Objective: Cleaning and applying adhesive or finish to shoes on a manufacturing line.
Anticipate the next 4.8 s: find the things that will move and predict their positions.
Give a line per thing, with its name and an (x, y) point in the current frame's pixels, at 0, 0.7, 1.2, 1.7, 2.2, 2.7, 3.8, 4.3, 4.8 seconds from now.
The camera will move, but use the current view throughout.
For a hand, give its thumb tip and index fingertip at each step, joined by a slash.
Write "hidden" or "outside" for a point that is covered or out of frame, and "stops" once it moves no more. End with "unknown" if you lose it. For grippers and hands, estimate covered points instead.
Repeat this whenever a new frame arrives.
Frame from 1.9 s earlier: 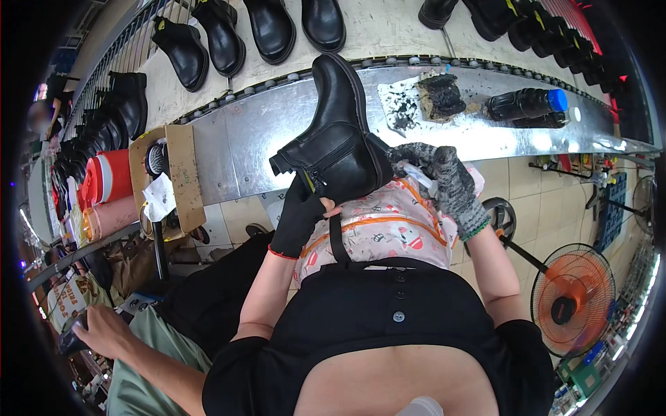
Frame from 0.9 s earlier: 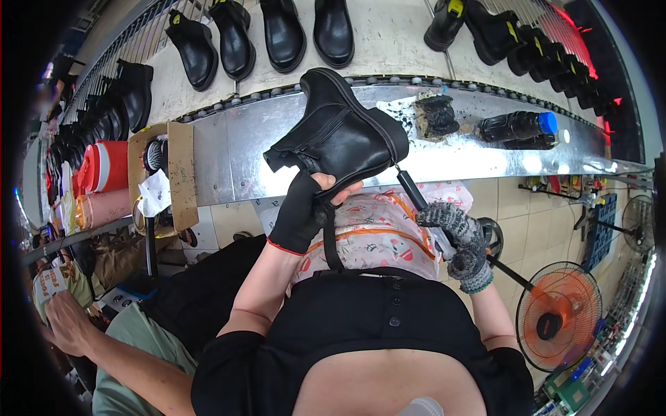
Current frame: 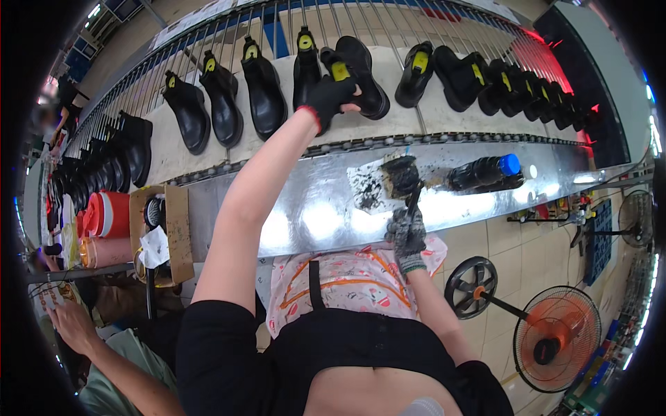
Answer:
black leather ankle boot: (356, 78) (375, 79) stops
black leather ankle boot: (307, 71) (313, 84) (293, 156) (293, 199) (279, 197) (273, 214) (274, 214) (259, 197) (257, 194)
syringe applicator with black tip: (412, 205) (411, 212) (411, 206) (420, 218) (414, 214) (384, 206) (368, 209) (326, 206) (327, 216)
left hand: (356, 86)/(353, 87) (327, 98)/(295, 83) (300, 181)/(276, 154) (261, 137)/(282, 132) (228, 138)/(262, 184) (224, 170)/(270, 217) (222, 173)/(271, 219) (192, 152)/(229, 185) (184, 155)/(216, 179)
right hand: (416, 210)/(403, 215) (411, 216)/(401, 217) (405, 215)/(403, 208) (412, 232)/(422, 214) (416, 227)/(419, 222) (405, 242)/(379, 212) (383, 258)/(365, 215) (346, 232)/(331, 209) (339, 222)/(326, 216)

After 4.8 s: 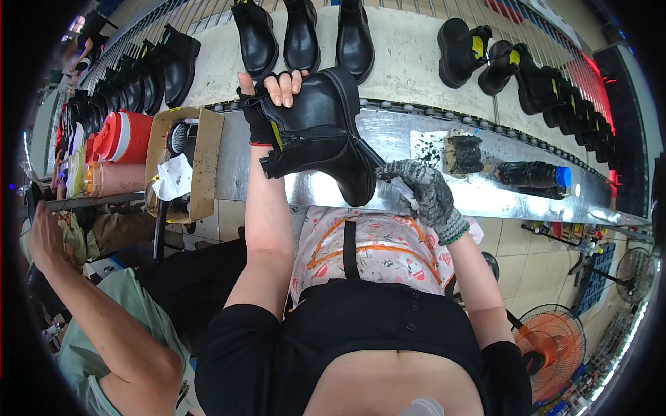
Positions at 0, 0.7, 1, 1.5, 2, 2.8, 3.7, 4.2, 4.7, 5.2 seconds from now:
black leather ankle boot: (321, 133) (316, 127) (327, 125) (337, 127) (346, 154) (375, 169) (384, 161) (379, 145) (422, 52) (439, 51)
black leather ankle boot: (355, 40) (355, 40) (355, 40) (355, 40) (355, 40) (355, 40) (355, 40) (355, 40) (355, 40) (379, 30)
syringe applicator with black tip: (389, 175) (406, 197) (412, 195) (427, 188) (431, 178) (426, 205) (445, 233) (457, 214) (451, 189) (442, 202)
left hand: (238, 74)/(271, 108) (233, 73)/(269, 91) (247, 62)/(284, 73) (288, 75)/(269, 70) (316, 147)/(271, 133) (358, 208)/(354, 188) (361, 181)/(364, 168) (345, 160)/(358, 157) (416, 50)/(408, 41) (392, 26)/(356, 10)
right hand: (405, 185)/(385, 174) (429, 198)/(401, 197) (448, 182)/(409, 187) (476, 175)/(429, 176) (463, 169)/(433, 169) (430, 214)/(421, 196) (459, 266)/(442, 241) (449, 235)/(460, 209) (449, 194)/(443, 187) (436, 203)/(436, 194)

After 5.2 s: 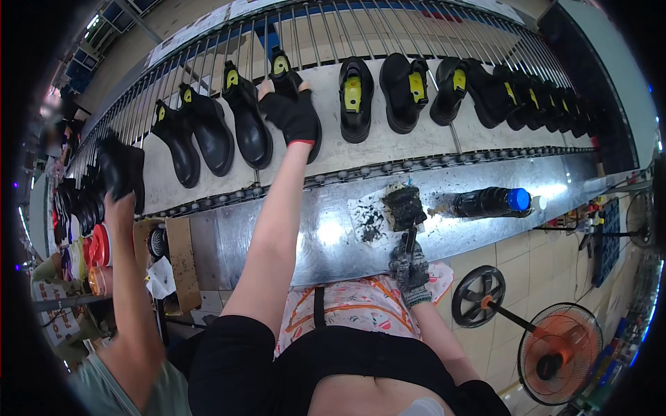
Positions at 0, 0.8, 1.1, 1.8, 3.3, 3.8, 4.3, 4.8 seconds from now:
black leather ankle boot: (291, 106) (297, 199) (297, 230) (288, 235) (289, 261) (267, 231) (265, 214) (268, 209)
syringe applicator with black tip: (409, 246) (415, 231) (415, 251) (415, 245) (368, 278) (334, 256) (342, 255) (355, 254)
left hand: (314, 86)/(275, 81) (303, 207)/(281, 189) (279, 221)/(262, 198) (200, 223)/(268, 218) (205, 296)/(278, 270) (175, 234)/(231, 228) (174, 198)/(217, 195) (177, 185)/(218, 178)
right hand: (403, 249)/(401, 239) (409, 240)/(404, 235) (405, 258)/(415, 237) (415, 254)/(422, 240) (385, 334)/(373, 278) (350, 279)/(337, 255) (351, 262)/(341, 253) (363, 262)/(353, 249)

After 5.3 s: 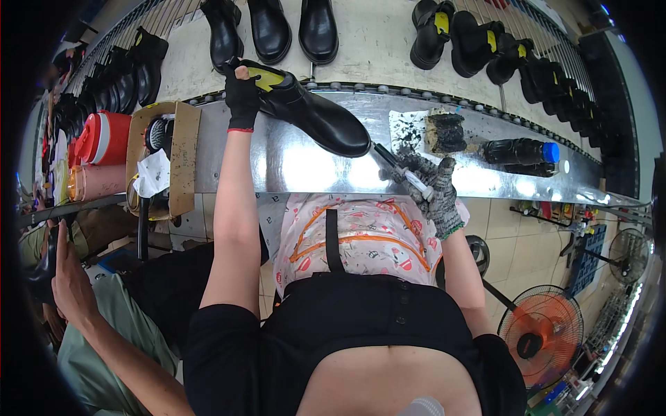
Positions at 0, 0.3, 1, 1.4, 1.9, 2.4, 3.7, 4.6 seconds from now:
black leather ankle boot: (304, 109) (313, 112) (341, 140) (345, 143) (344, 145) (353, 141) (396, 19) (409, 25)
black leather ankle boot: (318, 29) (318, 29) (318, 29) (318, 29) (318, 29) (318, 29) (318, 29) (340, 9)
syringe applicator with black tip: (403, 172) (414, 161) (409, 157) (404, 162) (402, 181) (420, 212) (437, 175) (433, 182)
left hand: (242, 66)/(241, 61) (263, 82)/(237, 73) (323, 163)/(280, 149) (323, 174)/(289, 159) (320, 202)/(316, 172) (335, 193)/(333, 166) (393, 23)/(383, 23) (340, 43)/(308, 22)
right hand: (449, 153)/(403, 156) (453, 150)/(417, 153) (415, 161)/(405, 152) (407, 167)/(398, 155) (415, 171)/(397, 170) (431, 228)/(416, 211) (435, 179)/(430, 170) (428, 183)/(430, 175)

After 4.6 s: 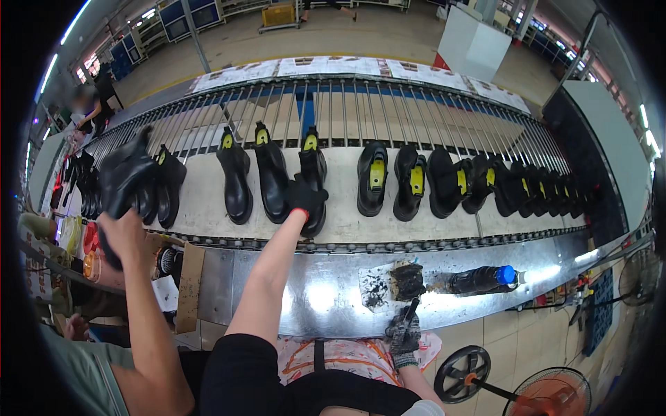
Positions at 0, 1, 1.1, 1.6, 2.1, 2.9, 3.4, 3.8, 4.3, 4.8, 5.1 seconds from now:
black leather ankle boot: (312, 184) (301, 290) (300, 293) (295, 312) (301, 310) (290, 299) (279, 280) (280, 277) (280, 272) (297, 261) (302, 269)
syringe applicator with black tip: (409, 315) (410, 327) (411, 324) (404, 319) (378, 320) (355, 309) (332, 309) (343, 317) (356, 325) (373, 315) (383, 311)
left hand: (323, 195)/(296, 174) (311, 217)/(328, 236) (308, 214)/(323, 240) (270, 259)/(292, 300) (268, 267)/(294, 305) (248, 243)/(275, 281) (224, 225)/(248, 256) (223, 221)/(246, 247) (225, 212)/(250, 231) (256, 206)/(263, 206) (256, 221)/(254, 215)
right hand: (404, 317)/(406, 309) (411, 326)/(420, 313) (412, 324)/(419, 314) (409, 347)/(414, 317) (387, 347)/(373, 319) (370, 335)/(350, 316) (347, 325)/(329, 307) (354, 321)/(340, 317) (364, 331)/(355, 324) (410, 292)/(373, 299) (422, 293)/(386, 302)

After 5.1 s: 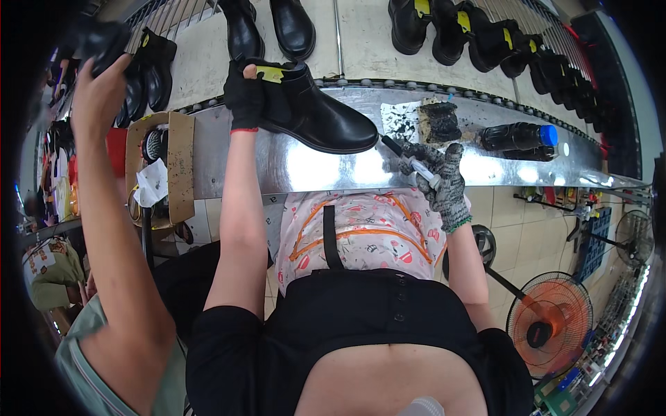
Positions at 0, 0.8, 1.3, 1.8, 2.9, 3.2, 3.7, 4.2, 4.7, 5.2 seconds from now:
black leather ankle boot: (310, 111) (339, 147) (353, 153) (360, 151) (363, 92) (378, 17) (389, 9) stops
black leather ankle boot: (292, 27) (292, 27) (292, 27) (292, 27) (292, 27) (292, 27) (292, 27) (305, 26) (320, 125) (321, 131)
syringe applicator with black tip: (410, 160) (410, 154) (411, 188) (422, 205) (441, 165) (432, 164) (430, 177) (431, 178) (437, 167) (438, 180)
left hand: (250, 63)/(247, 62) (308, 173)/(276, 152) (338, 199)/(335, 178) (350, 192)/(343, 174) (339, 108)/(346, 102) (372, 11)/(366, 12) outside (316, 21)/(279, 21) (330, 132)/(299, 113) (294, 35)/(327, 64)
right hand: (457, 141)/(413, 150) (435, 150)/(408, 150) (413, 195)/(404, 181) (433, 217)/(418, 208) (430, 172)/(437, 159) (433, 166)/(424, 157) (435, 177)/(427, 165) (435, 177)/(426, 168) (429, 171)/(430, 162) (443, 180)/(451, 165)

